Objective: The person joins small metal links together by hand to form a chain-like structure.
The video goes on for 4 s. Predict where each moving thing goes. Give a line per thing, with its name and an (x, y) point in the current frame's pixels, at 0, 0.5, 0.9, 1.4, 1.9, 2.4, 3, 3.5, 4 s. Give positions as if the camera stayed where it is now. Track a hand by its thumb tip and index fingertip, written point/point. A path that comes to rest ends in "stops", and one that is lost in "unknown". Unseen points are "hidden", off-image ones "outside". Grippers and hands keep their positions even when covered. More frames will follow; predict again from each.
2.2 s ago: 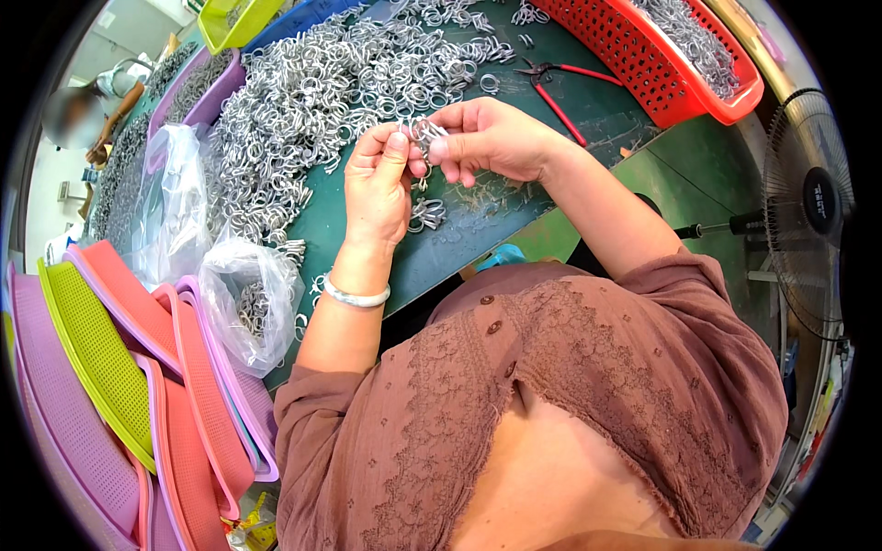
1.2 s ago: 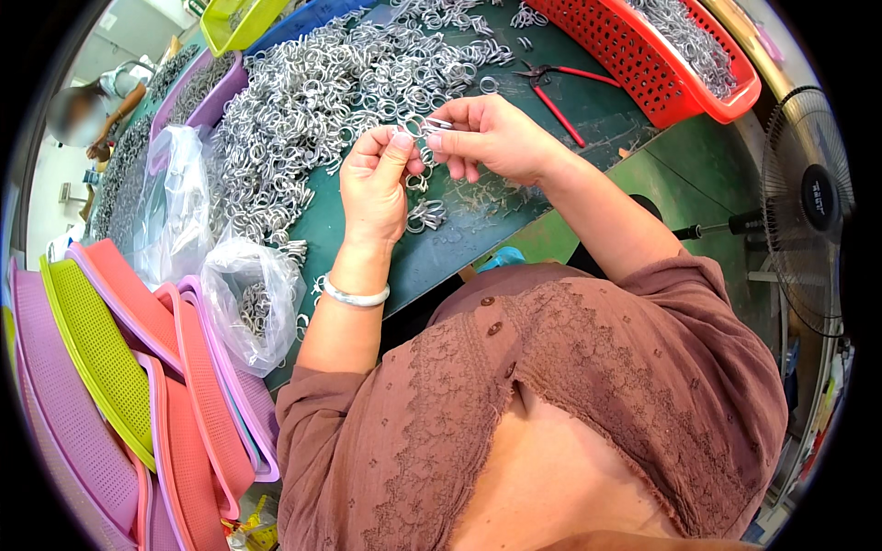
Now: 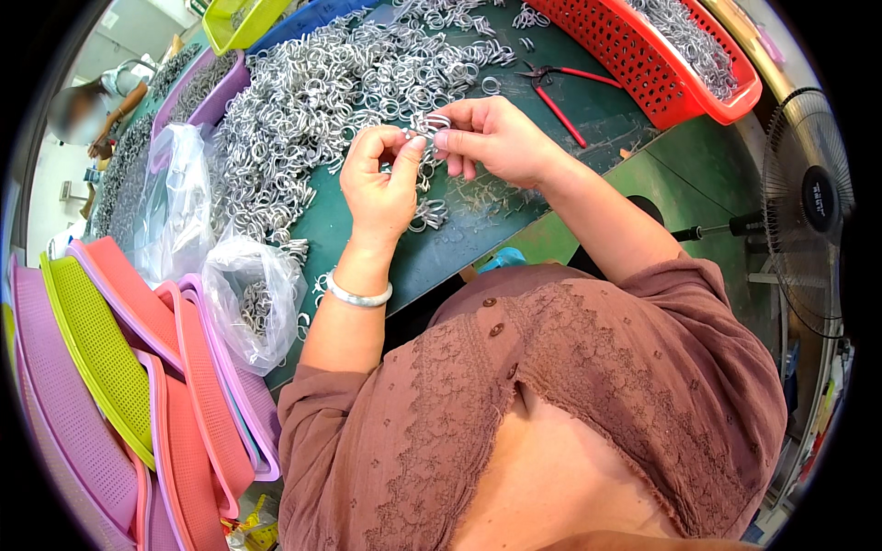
left hand: (415, 143)/(408, 138) (411, 137)/(417, 127) stops
right hand: (437, 140)/(422, 134) (439, 132)/(426, 135) (438, 133)/(433, 137) (438, 122)/(438, 142) (440, 132)/(432, 125) (438, 134)/(435, 133) (436, 122)/(431, 129) (435, 152)/(444, 138) (434, 151)/(440, 127)

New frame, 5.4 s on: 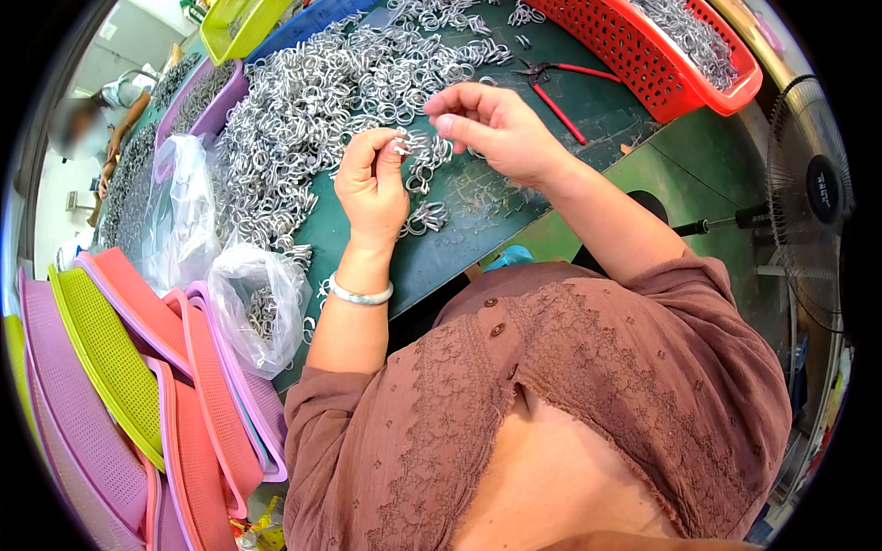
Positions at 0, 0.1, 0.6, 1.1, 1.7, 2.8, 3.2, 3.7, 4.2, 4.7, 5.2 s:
left hand: (395, 140)/(397, 135) (400, 142)/(403, 136) (401, 142)/(404, 131) (422, 152)/(413, 142) (406, 142)/(409, 144) (404, 139)/(411, 148) (413, 145)/(410, 153) (418, 145)/(409, 150) (413, 142)/(407, 149) stops
right hand: (441, 125)/(429, 118) (436, 135)/(423, 129) (438, 135)/(430, 136) (441, 128)/(433, 131) (439, 130)/(434, 134) (439, 125)/(444, 124) (443, 138)/(440, 126) (443, 136)/(430, 104) (437, 145)/(436, 130) (440, 136)/(434, 105) (442, 146)/(430, 122)

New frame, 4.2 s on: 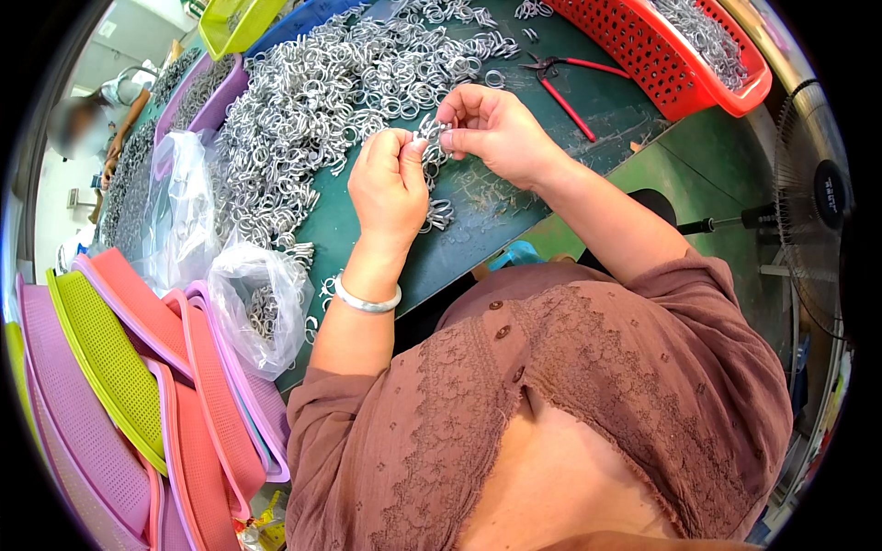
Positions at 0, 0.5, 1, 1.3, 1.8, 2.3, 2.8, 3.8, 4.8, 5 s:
left hand: (417, 139)/(410, 145) (415, 139)/(416, 140) (413, 136)/(413, 143) (410, 133)/(411, 144) (407, 132)/(412, 147) (414, 134)/(412, 145) (406, 129)/(409, 142) (401, 133)/(405, 153) stops
right hand: (441, 141)/(440, 126) (446, 132)/(438, 100) (447, 142)/(435, 118) (448, 142)/(435, 115) (446, 142)/(429, 121) (447, 124)/(441, 116) (436, 111)/(436, 108) (437, 155)/(413, 118) (440, 133)/(436, 123) (440, 140)/(430, 127)

